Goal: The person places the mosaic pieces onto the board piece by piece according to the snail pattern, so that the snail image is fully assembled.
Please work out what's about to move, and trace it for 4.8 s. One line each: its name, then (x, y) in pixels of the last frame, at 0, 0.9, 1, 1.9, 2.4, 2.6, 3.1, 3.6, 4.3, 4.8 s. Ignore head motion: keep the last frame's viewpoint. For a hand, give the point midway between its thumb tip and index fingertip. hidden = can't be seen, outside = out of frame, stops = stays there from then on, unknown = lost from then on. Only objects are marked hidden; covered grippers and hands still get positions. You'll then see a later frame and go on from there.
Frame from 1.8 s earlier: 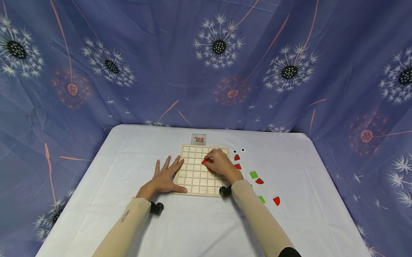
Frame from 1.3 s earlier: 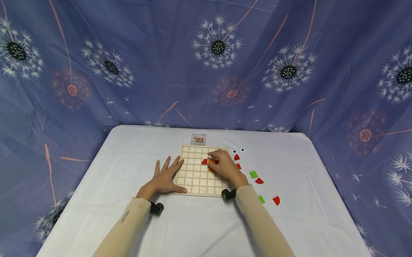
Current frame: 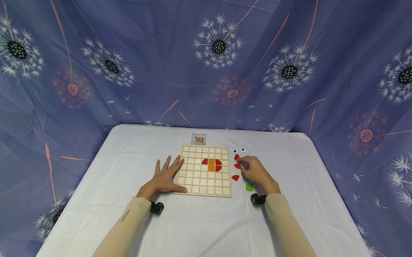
red quarter-circle tile: (238, 166) (237, 166) (235, 165) (224, 164) (216, 164) (213, 165) (205, 167) stops
right hand: (240, 166) (237, 168) (236, 167) (224, 165) (216, 165) (212, 166) (205, 169) stops

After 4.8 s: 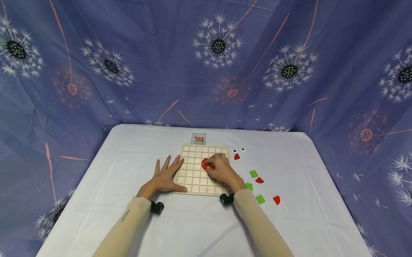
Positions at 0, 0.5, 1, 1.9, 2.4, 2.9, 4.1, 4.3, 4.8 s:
red quarter-circle tile: (259, 181) (259, 181) (259, 181) (259, 181) (260, 180) (260, 180) (259, 176) (255, 174) (238, 170)
right hand: (205, 168) (208, 166) (223, 170) (260, 180) (261, 183) (261, 181) (259, 178) (255, 175) (238, 171)

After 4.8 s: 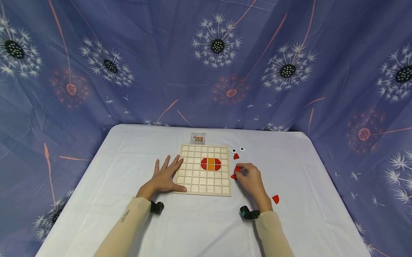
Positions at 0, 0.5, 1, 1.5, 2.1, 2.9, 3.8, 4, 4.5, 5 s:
red quarter-circle tile: (238, 169) (220, 172) (217, 175) stops
green square tile: (253, 173) (253, 173) (253, 173) (253, 173) (253, 173) (253, 173) (253, 173) (252, 172) (240, 169) (224, 170)
right hand: (237, 170) (220, 174) (216, 176) (216, 177) (231, 170) (255, 171) (254, 175) (253, 175) (240, 170) (224, 172)

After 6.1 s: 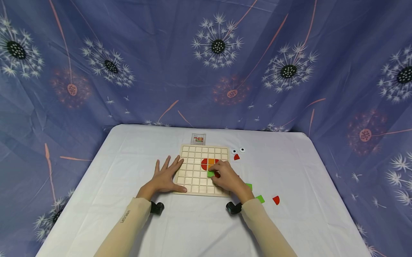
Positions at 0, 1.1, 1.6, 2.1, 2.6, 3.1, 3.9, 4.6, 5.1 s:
right hand: (210, 176) (211, 176) (211, 176) (220, 178) (242, 185) (253, 186) (250, 189) (250, 189) (245, 187)

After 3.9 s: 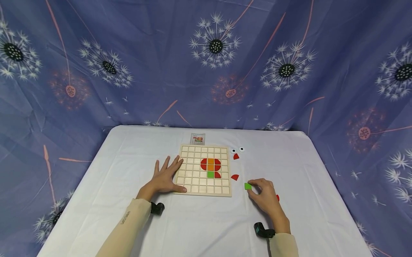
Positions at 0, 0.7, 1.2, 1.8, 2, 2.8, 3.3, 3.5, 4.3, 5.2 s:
green square tile: (248, 186) (248, 186) (243, 184) (229, 177) (222, 175) (206, 173) stops
right hand: (250, 189) (249, 189) (245, 187) (229, 179) (222, 177) (204, 175) (203, 175) (203, 176) (203, 176) (217, 173)

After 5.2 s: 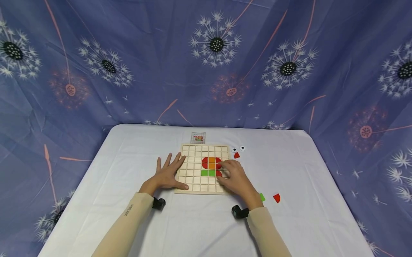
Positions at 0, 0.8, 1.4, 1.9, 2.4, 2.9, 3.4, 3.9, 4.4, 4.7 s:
red quarter-circle tile: (237, 155) (237, 155) (237, 155) (236, 155) (236, 156) (232, 157) (220, 161) (212, 162) (207, 164) (205, 165)
right hand: (218, 172) (233, 163) (237, 157) (236, 158) (237, 158) (232, 160) (220, 163) (211, 164) (206, 165) (204, 168)

